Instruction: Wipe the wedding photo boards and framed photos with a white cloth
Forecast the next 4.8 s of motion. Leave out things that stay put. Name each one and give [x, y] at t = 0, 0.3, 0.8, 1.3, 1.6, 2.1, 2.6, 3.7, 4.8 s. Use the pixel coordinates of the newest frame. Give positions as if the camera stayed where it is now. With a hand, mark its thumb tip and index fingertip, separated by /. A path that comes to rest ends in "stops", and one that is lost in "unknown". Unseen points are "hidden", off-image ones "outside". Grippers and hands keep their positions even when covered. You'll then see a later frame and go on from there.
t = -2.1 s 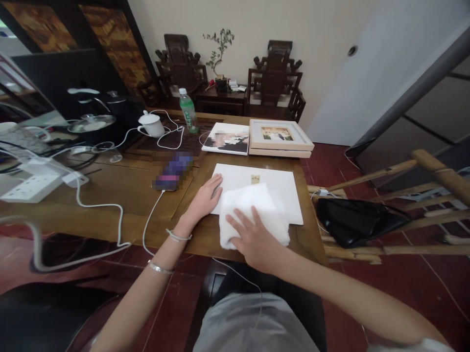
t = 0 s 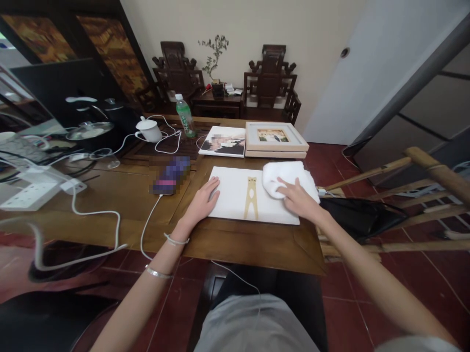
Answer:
white cloth: [289, 182] [295, 213] [283, 173] [292, 219] [286, 191] [284, 186] [287, 200] [290, 212] [293, 216]
right hand: [291, 199]/[275, 197] [303, 242]/[283, 243] [280, 186]/[265, 182] [294, 248]/[274, 246] [285, 213]/[270, 210] [281, 207]/[267, 204] [287, 224]/[269, 221] [293, 239]/[275, 238] [297, 245]/[277, 245]

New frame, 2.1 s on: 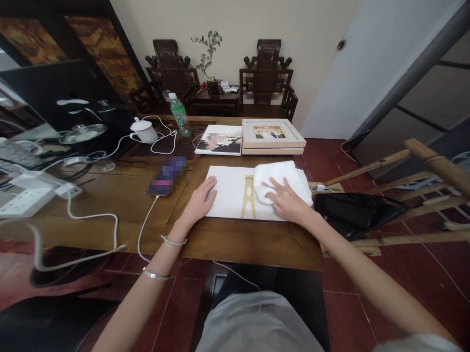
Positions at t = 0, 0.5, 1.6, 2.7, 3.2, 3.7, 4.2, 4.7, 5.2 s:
white cloth: [282, 183] [285, 197] [289, 209] [291, 213] [283, 171] [296, 219] [277, 173] [267, 214] [263, 199]
right hand: [280, 205]/[266, 202] [286, 221]/[268, 219] [293, 236]/[274, 236] [297, 242]/[276, 242] [281, 184]/[268, 181] [302, 249]/[281, 250] [268, 188]/[256, 180] [260, 241]/[245, 237] [262, 222]/[242, 220]

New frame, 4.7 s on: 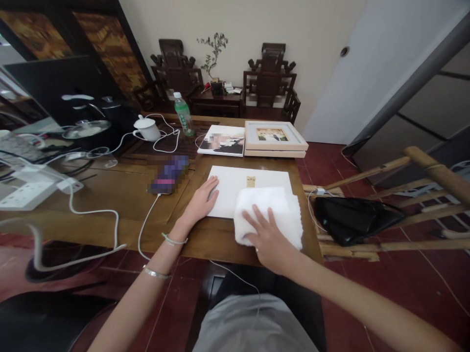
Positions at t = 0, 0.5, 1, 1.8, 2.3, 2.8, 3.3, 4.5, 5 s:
white cloth: [267, 216] [264, 201] [262, 172] [257, 193] [256, 181] [249, 209] [246, 178] [273, 189] [285, 196]
right hand: [260, 242]/[245, 238] [262, 223]/[243, 221] [256, 185]/[242, 181] [254, 215]/[239, 213] [249, 198]/[236, 194] [237, 233]/[226, 230] [236, 195]/[225, 189] [273, 211]/[256, 209] [286, 217]/[269, 214]

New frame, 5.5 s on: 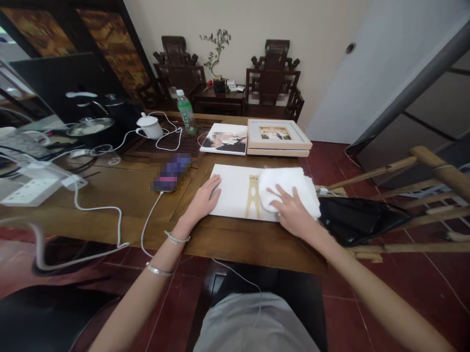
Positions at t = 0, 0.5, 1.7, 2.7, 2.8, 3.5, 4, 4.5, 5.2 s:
white cloth: [288, 193] [287, 181] [265, 182] [252, 190] [249, 204] [251, 179] [254, 199] [233, 186] [250, 172]
left hand: [221, 189]/[223, 180] [221, 189]/[224, 180] [221, 189]/[224, 180] [222, 189]/[224, 179] [221, 189]/[223, 179] [221, 189]/[223, 179] [221, 189]/[223, 180] [205, 177]/[213, 168] [222, 190]/[226, 181]
right hand: [285, 213]/[269, 209] [284, 198]/[271, 193] [254, 199]/[243, 191] [238, 208]/[229, 203] [233, 228]/[227, 223] [237, 197]/[229, 191] [244, 220]/[231, 217] [223, 207]/[213, 203] [235, 179]/[227, 176]

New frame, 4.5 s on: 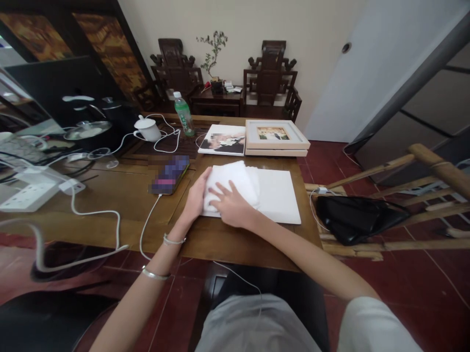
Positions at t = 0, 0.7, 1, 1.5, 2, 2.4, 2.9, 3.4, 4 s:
white cloth: [232, 187] [249, 172] [236, 166] [291, 182] [290, 198] [284, 175] [291, 213] [281, 171] [291, 213]
left hand: [203, 179]/[212, 169] [221, 191]/[225, 183] stops
right hand: [222, 208]/[212, 204] [234, 180]/[226, 177] [223, 174]/[215, 173] [288, 196]/[274, 194] [289, 220]/[274, 218] [274, 188]/[264, 183] [290, 238]/[272, 235] [273, 181]/[264, 179] [289, 238]/[271, 235]

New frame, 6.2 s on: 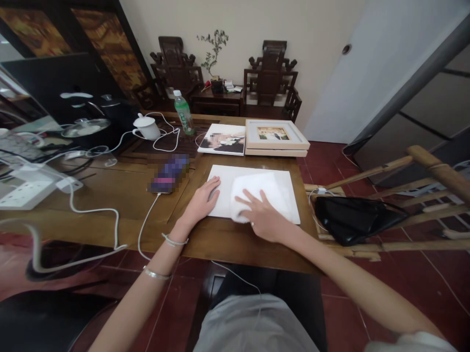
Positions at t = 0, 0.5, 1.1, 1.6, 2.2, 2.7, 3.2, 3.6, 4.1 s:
white cloth: [259, 198] [258, 184] [256, 200] [256, 183] [255, 190] [241, 186] [250, 203] [242, 176] [245, 208]
left hand: [220, 191]/[224, 182] [220, 191]/[224, 182] [220, 191]/[223, 183] [220, 191]/[223, 181] [220, 191]/[224, 181] [213, 183]/[218, 176] [219, 190]/[223, 181] [205, 177]/[215, 170] [216, 183]/[222, 176]
right hand: [257, 219]/[238, 218] [250, 204]/[236, 199] [249, 220]/[233, 218] [245, 201]/[232, 195] [248, 209]/[232, 205] [226, 202]/[218, 195] [236, 220]/[227, 218] [228, 193]/[218, 186] [237, 231]/[223, 231]

